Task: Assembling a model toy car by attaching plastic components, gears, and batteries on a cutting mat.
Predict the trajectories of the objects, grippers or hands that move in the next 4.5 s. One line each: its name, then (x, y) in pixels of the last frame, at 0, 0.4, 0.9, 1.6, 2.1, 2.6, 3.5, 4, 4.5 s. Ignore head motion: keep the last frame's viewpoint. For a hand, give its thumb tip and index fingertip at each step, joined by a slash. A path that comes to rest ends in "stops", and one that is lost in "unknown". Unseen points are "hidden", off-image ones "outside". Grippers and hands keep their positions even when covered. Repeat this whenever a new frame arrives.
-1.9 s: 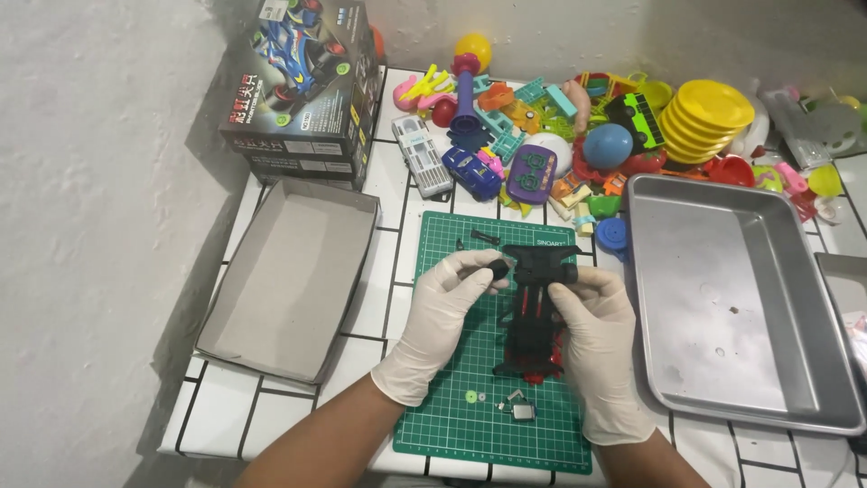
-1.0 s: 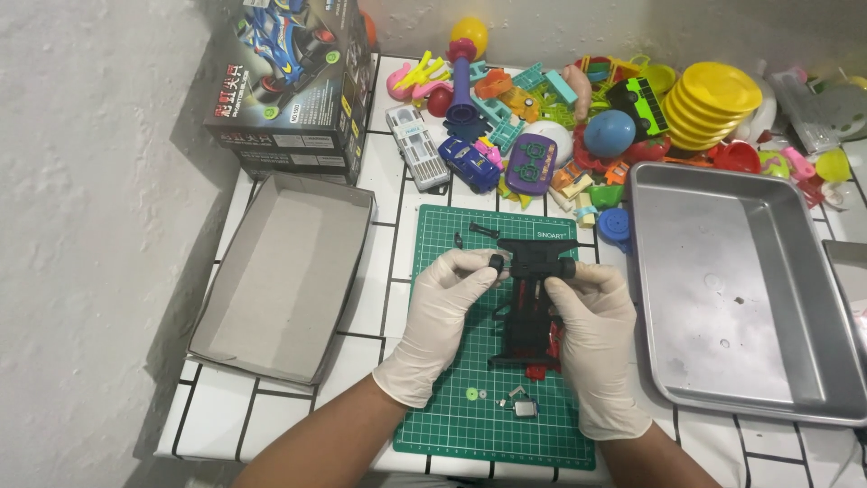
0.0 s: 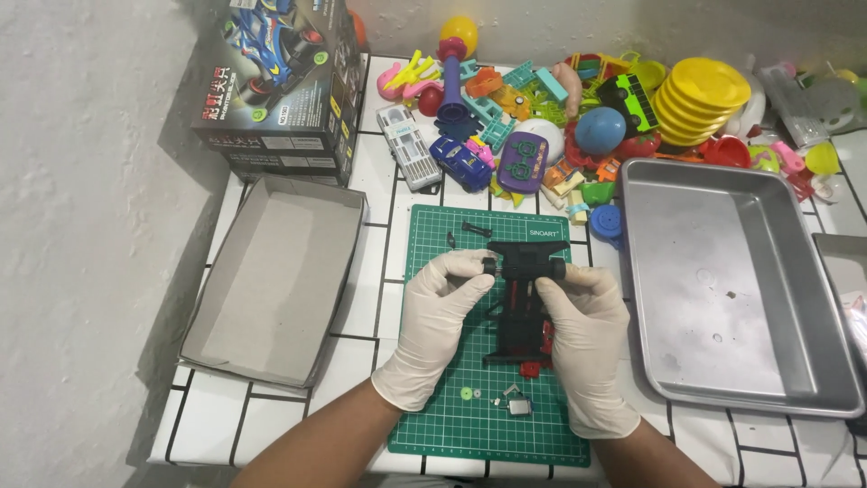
black toy car chassis: (522, 301) (520, 304) (517, 306) (515, 303) (513, 299) (507, 303) (527, 279) (472, 303) (480, 306)
black toy wheel: (489, 266) (491, 269) (491, 269) (494, 259) (490, 255) (500, 261) (525, 228) (454, 268) (457, 271)
left hand: (491, 280)/(482, 273) (493, 282)/(488, 276) (499, 279)/(483, 265) (514, 296)/(504, 279) (509, 290)/(501, 277) (511, 297)/(503, 282) (423, 239)/(418, 211) (393, 270)/(392, 182) (317, 237)/(394, 159)
right hand: (542, 284)/(558, 270) (539, 284)/(554, 271) (530, 279)/(549, 268) (540, 277)/(590, 269) (544, 282)/(595, 266) (516, 291)/(532, 242) (547, 260)/(556, 222) (484, 283)/(478, 256) (438, 347)/(455, 317)

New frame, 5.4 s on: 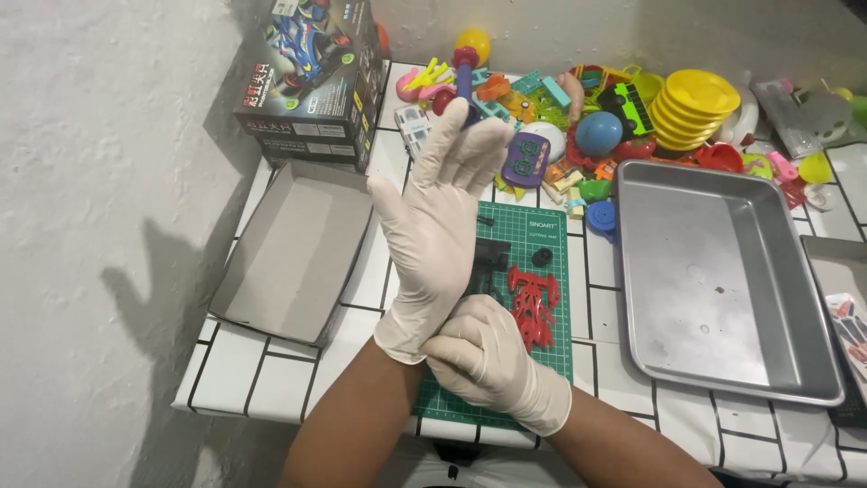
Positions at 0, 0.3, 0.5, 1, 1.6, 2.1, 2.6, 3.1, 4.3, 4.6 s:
left hand: (371, 181)/(462, 107) (339, 165)/(443, 109) (326, 167)/(420, 103) (326, 213)/(440, 170) (473, 282)/(459, 281) (567, 361)/(536, 358) (566, 377)/(552, 391) (474, 241)/(473, 230) (489, 272)/(484, 238) (449, 227)/(453, 213)
right hand: (429, 350)/(426, 343) (457, 337)/(456, 313) (411, 380)/(407, 364) (557, 244)/(552, 214) (628, 236)/(599, 185) (640, 242)/(620, 197) (653, 255)/(614, 181) (602, 212)/(579, 233) (575, 223)/(565, 233) (560, 226)/(545, 219)

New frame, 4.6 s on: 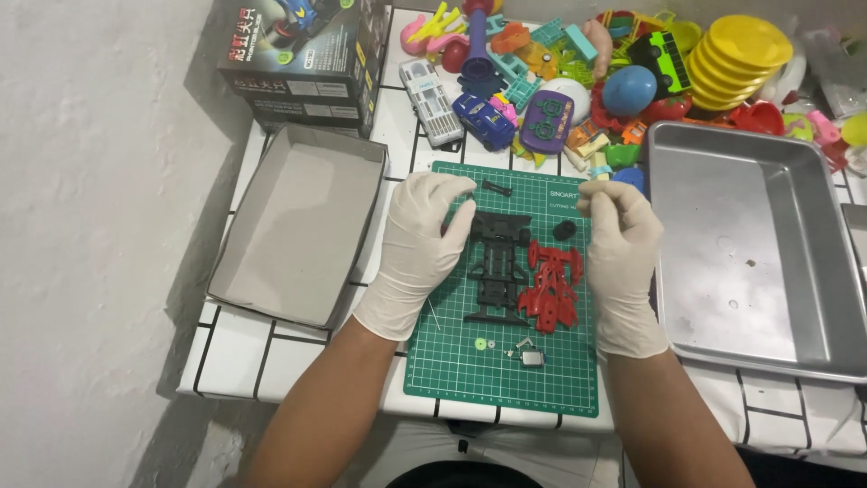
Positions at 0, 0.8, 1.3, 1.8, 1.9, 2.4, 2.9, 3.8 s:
thin metal axle: (433, 313) hidden hidden (517, 246) stops
left hand: (470, 202)/(474, 186) (445, 190)/(450, 178) (447, 196)/(460, 182) (517, 242)/(508, 242) (512, 235)/(507, 239) (506, 227)/(507, 240) (509, 231)/(511, 240) (513, 229)/(512, 240)
right hand: (592, 199)/(576, 191) (439, 305)/(453, 303) (453, 292)/(461, 296) (512, 263)/(514, 264) (511, 266)/(514, 265) (509, 264)/(510, 244) (516, 256)/(518, 252) (513, 256)/(515, 245)

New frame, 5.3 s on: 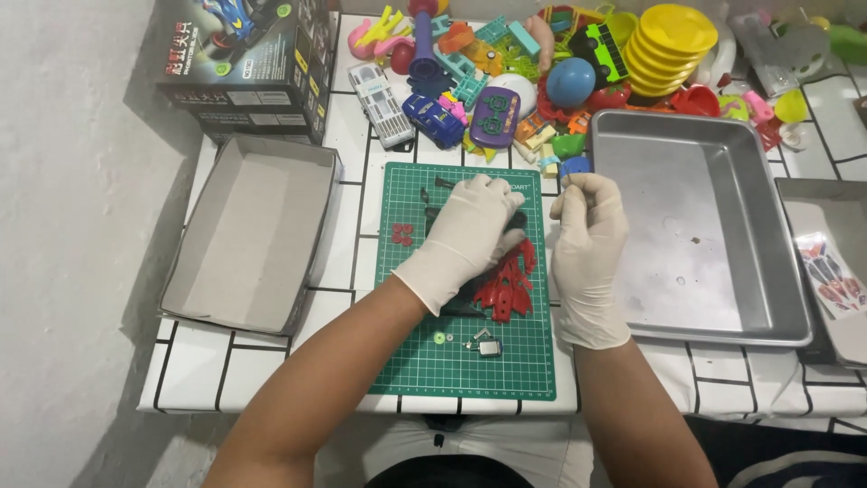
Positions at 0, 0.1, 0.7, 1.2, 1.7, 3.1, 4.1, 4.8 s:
black toy wheel: (518, 218) (518, 219) (441, 210) (435, 225) (436, 226) (446, 241) (488, 183) (488, 183)
thin metal axle: hidden hidden (489, 231) (466, 231) (464, 231) (463, 242) hidden hidden
left hand: (521, 236)/(514, 210) (520, 235)/(511, 214) (447, 218)/(455, 196) (447, 231)/(455, 209) (450, 233)/(454, 212) (456, 251)/(464, 223) (433, 210)/(435, 180) (429, 207)/(438, 186)
right hand: (572, 190)/(564, 182) (572, 191)/(563, 183) (506, 212)/(500, 198) (484, 238)/(471, 232) (483, 240)/(472, 234) (478, 250)/(470, 249) (521, 172)/(524, 166) (517, 173)/(515, 164)

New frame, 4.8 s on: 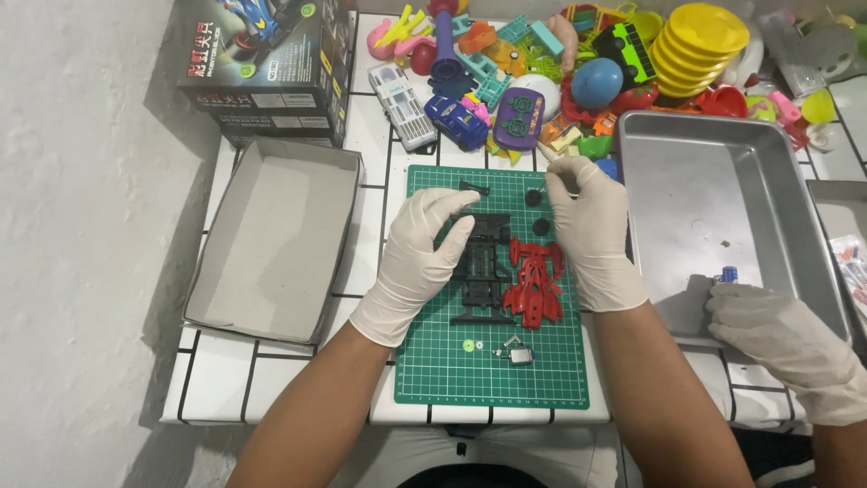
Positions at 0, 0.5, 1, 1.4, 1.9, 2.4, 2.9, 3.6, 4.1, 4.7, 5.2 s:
black toy wheel: (540, 226) (540, 226) (540, 226) (542, 222) (532, 207) stops
small silver motor with blue cap: (522, 355) (522, 355) (522, 355) (522, 355) (522, 355) (522, 355) (522, 355) (530, 355) (522, 337) (489, 343) (487, 341)
left hand: (468, 215)/(478, 194) (469, 216)/(479, 199) (469, 216)/(479, 200) (469, 213)/(479, 198) (462, 213)/(473, 199) (463, 213)/(475, 200) (463, 216)/(469, 218) (472, 234)/(479, 205) (490, 340)/(481, 319) (471, 351)/(461, 344) (465, 345)/(465, 336)
right hand: (549, 178)/(548, 169) (545, 170)/(545, 163) (549, 169)/(548, 153) (541, 229)/(540, 216) (540, 210)/(538, 199) (537, 213)/(537, 201) (545, 275)/(553, 309) (530, 367)/(529, 353) (507, 360)/(510, 321) (487, 349)/(487, 332) (485, 345)/(487, 330)

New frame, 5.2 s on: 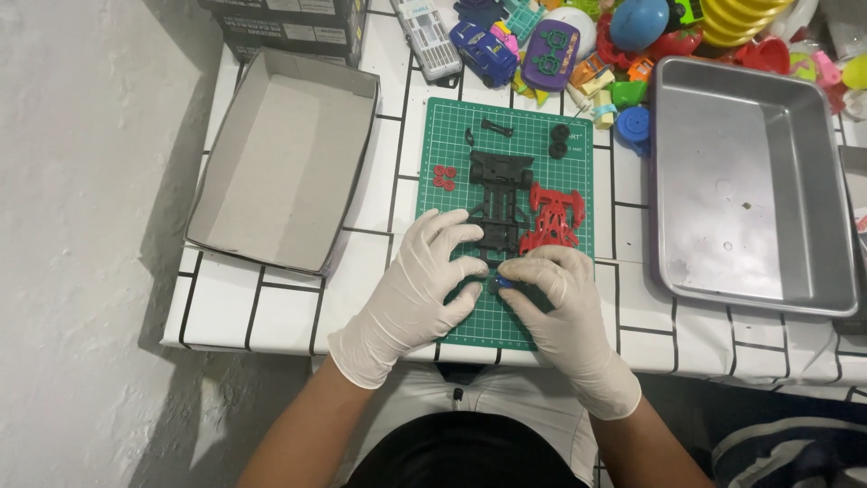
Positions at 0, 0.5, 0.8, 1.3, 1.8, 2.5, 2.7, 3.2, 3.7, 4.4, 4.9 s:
small silver motor with blue cap: (503, 282) (493, 286) (499, 286) hidden hidden hidden hidden (499, 149) (504, 167) (500, 159) (525, 182)
left hand: (478, 285)/(479, 276) (502, 300)/(492, 276) (504, 298)/(497, 277) (507, 294)/(491, 280) (497, 295)/(487, 280) (501, 290)/(493, 277) (506, 293)/(498, 279) (501, 161)/(513, 149) (512, 178)/(516, 172) (511, 171)/(508, 159) (536, 207)/(524, 179)
right hand: (498, 287)/(503, 271) (497, 290)/(498, 280) (521, 282)/(502, 276) (497, 290)/(501, 293) (497, 288)/(514, 301) (498, 285)/(513, 299) (496, 285)/(504, 298) (525, 181)/(538, 156) (509, 195)/(530, 170) (549, 179)/(547, 171) (508, 203)/(521, 177)

